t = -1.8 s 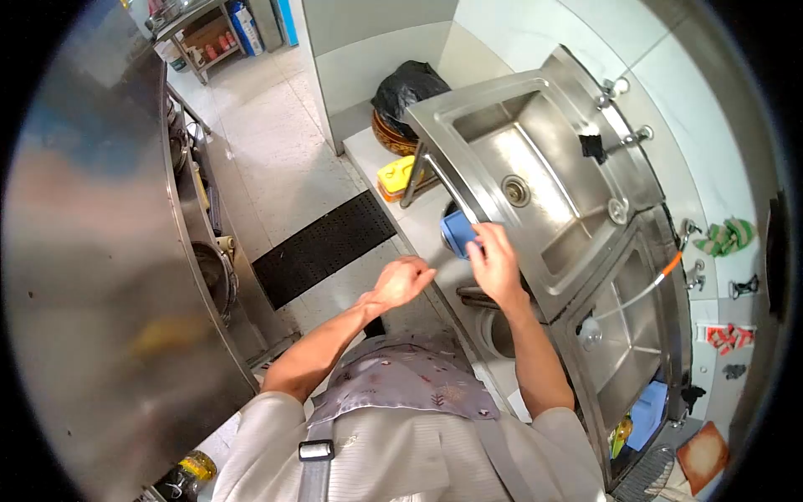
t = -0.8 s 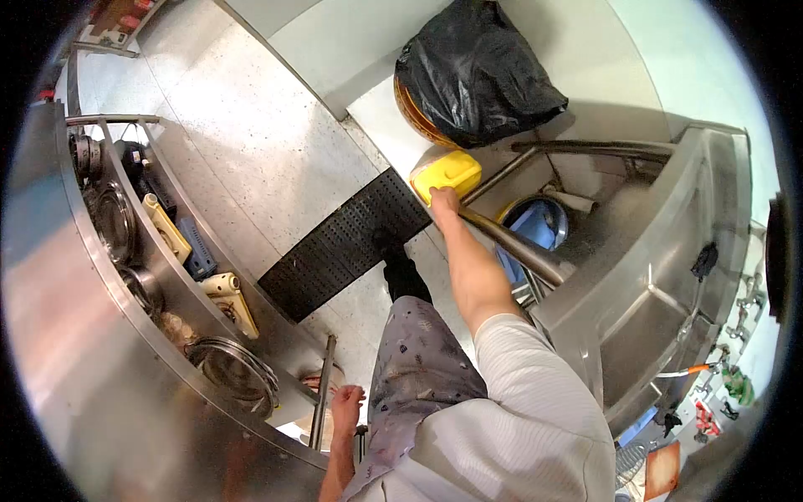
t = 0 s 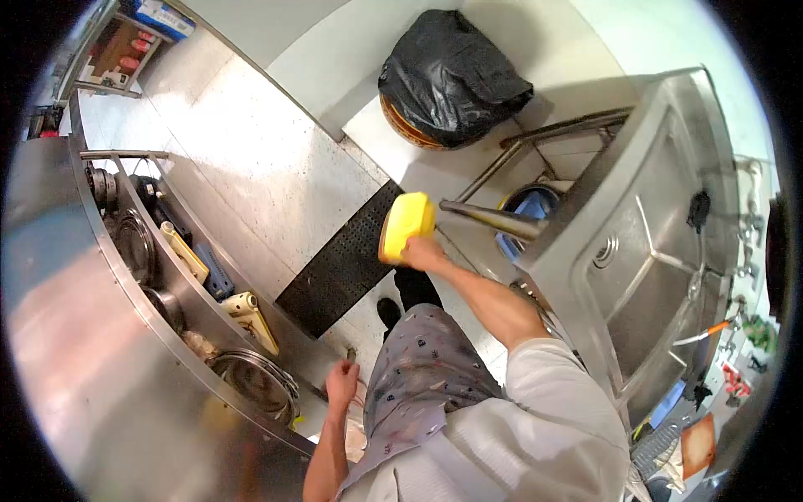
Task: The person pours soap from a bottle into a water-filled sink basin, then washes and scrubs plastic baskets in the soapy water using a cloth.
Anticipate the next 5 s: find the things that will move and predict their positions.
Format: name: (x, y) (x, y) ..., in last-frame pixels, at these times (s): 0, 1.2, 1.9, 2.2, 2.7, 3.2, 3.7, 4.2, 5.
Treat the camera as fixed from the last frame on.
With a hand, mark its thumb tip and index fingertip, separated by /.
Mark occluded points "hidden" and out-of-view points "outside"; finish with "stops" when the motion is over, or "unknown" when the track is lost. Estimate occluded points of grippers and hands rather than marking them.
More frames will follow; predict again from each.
yellow dish soap pump bottle: (406, 227) (587, 490) (662, 419) (667, 408) (665, 408) (665, 401) stops
left hand: (355, 367)/(351, 365) outside (684, 440)/(690, 437) (689, 431)/(694, 428) (691, 429)/(695, 425) (696, 423)/(694, 423) stops
right hand: (404, 251)/(410, 253) outside (682, 453)/(681, 449) (690, 443)/(693, 434) (710, 438)/(707, 419) (699, 436)/(700, 412) stops

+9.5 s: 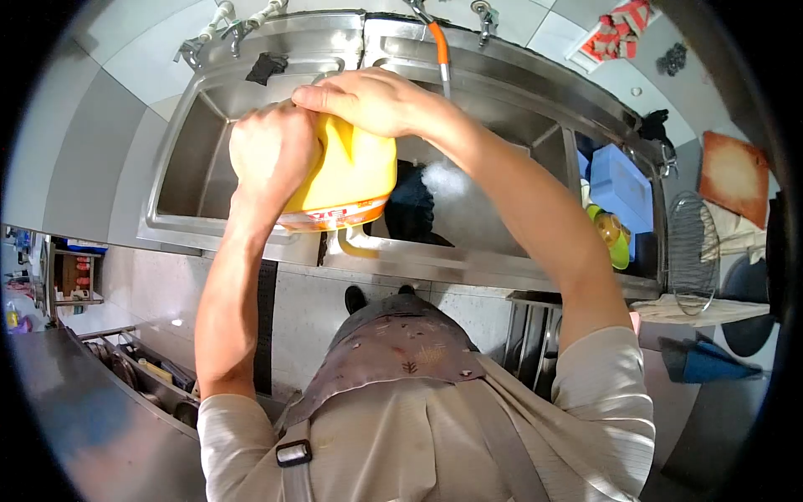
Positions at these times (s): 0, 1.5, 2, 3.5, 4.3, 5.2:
left hand: (300, 115)/(294, 120) (302, 113)/(298, 112) (304, 113)/(297, 116) (305, 117)/(301, 110) (303, 113)/(298, 106) (300, 135)/(302, 119)
right hand: (296, 100)/(315, 108) (286, 87)/(312, 97) (287, 87)/(302, 95) (293, 82)/(302, 71) (286, 92)/(294, 82) (383, 55)/(381, 75)

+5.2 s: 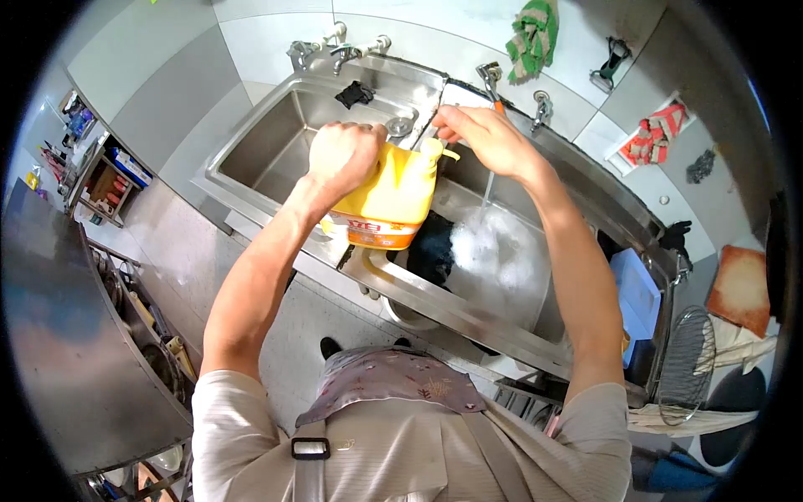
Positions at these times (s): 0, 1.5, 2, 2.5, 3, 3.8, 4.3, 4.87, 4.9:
yellow dish soap pump bottle: (386, 198) (171, 284) (180, 278) (218, 240) (251, 217) (237, 193) hidden hidden hidden
left hand: (369, 150)/(374, 139) (173, 290)/(174, 278) (186, 291)/(186, 293) (224, 241)/(226, 240) (251, 218)/(256, 215) (205, 204)/(209, 206) (199, 157)/(200, 157) (316, 161)/(319, 155) (325, 159)/(329, 153)
right hand: (444, 110)/(440, 126) (293, 203)/(296, 202) (228, 190)/(233, 189) (229, 210)/(233, 196) (235, 219)/(238, 200) (220, 202)/(230, 193) (242, 194)/(251, 192) (357, 247)/(365, 250) (358, 251)/(366, 253)

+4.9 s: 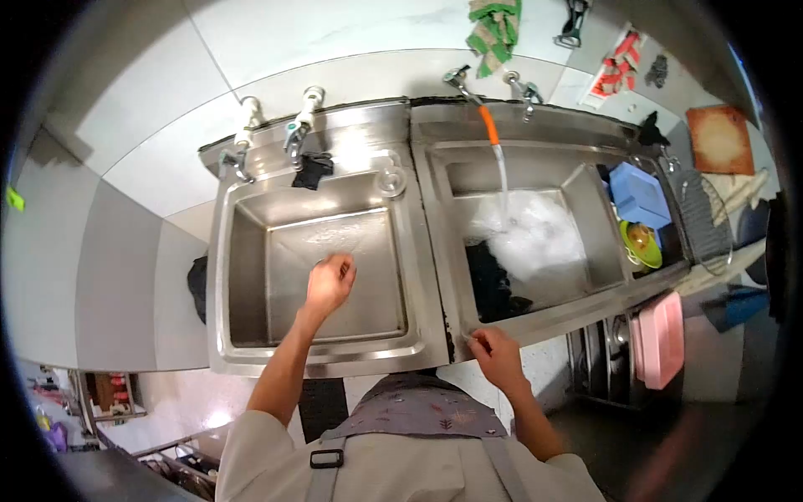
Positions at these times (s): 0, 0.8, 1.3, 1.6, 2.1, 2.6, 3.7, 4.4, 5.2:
round metal drain stopper: (390, 181) (359, 238) (328, 274) (326, 274) (325, 275) (328, 274) (334, 277) stops
left hand: (354, 271)/(350, 261) (373, 242)/(354, 228) (330, 285)/(326, 267) (327, 301)/(329, 284) (336, 311)/(330, 282) (339, 304)/(333, 288) (492, 293)/(482, 279) (498, 299)/(490, 288) (514, 316)/(508, 305)
right hand: (471, 344)/(476, 339) (469, 345)/(473, 340) (443, 350)/(448, 344) (442, 351)/(447, 346) (434, 361)/(438, 356) (464, 359)/(469, 351) (530, 98)/(536, 98) (535, 94)/(522, 85) (528, 89)/(523, 92)

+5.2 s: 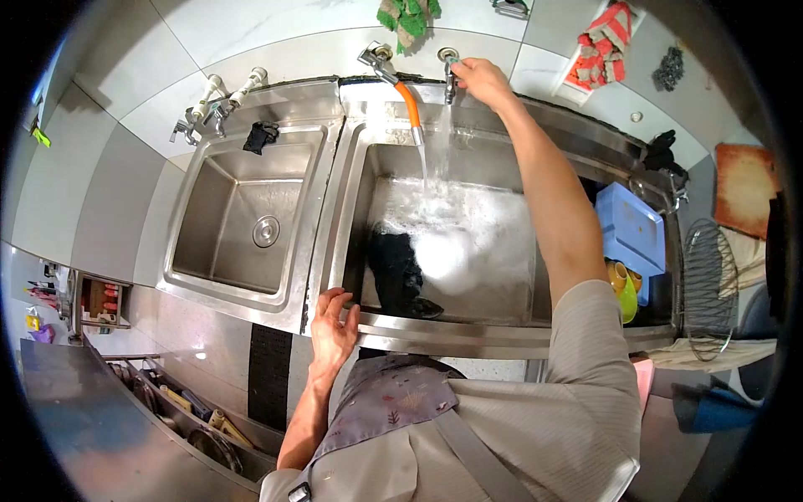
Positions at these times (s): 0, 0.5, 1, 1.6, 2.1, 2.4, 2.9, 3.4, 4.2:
pink plastic basket: (642, 380) (642, 380) (642, 380) (642, 380) (619, 416) (602, 392) (617, 422) (619, 434) (607, 366)
left hand: (355, 309)/(350, 296) (362, 314)/(356, 300) (404, 308)/(404, 293) (483, 419)/(494, 411) (449, 403)/(450, 388) (433, 420)/(429, 408) (445, 415)/(444, 402) (520, 420)/(525, 408) (469, 411)/(480, 398)
right hand: (451, 65)/(455, 70) (448, 64)/(454, 81) (518, 151)/(515, 154) (537, 457)/(528, 454) (586, 429)/(581, 420) (591, 381)/(585, 377) (599, 423)/(595, 415) (581, 456)/(583, 445) (592, 432)/(597, 404)

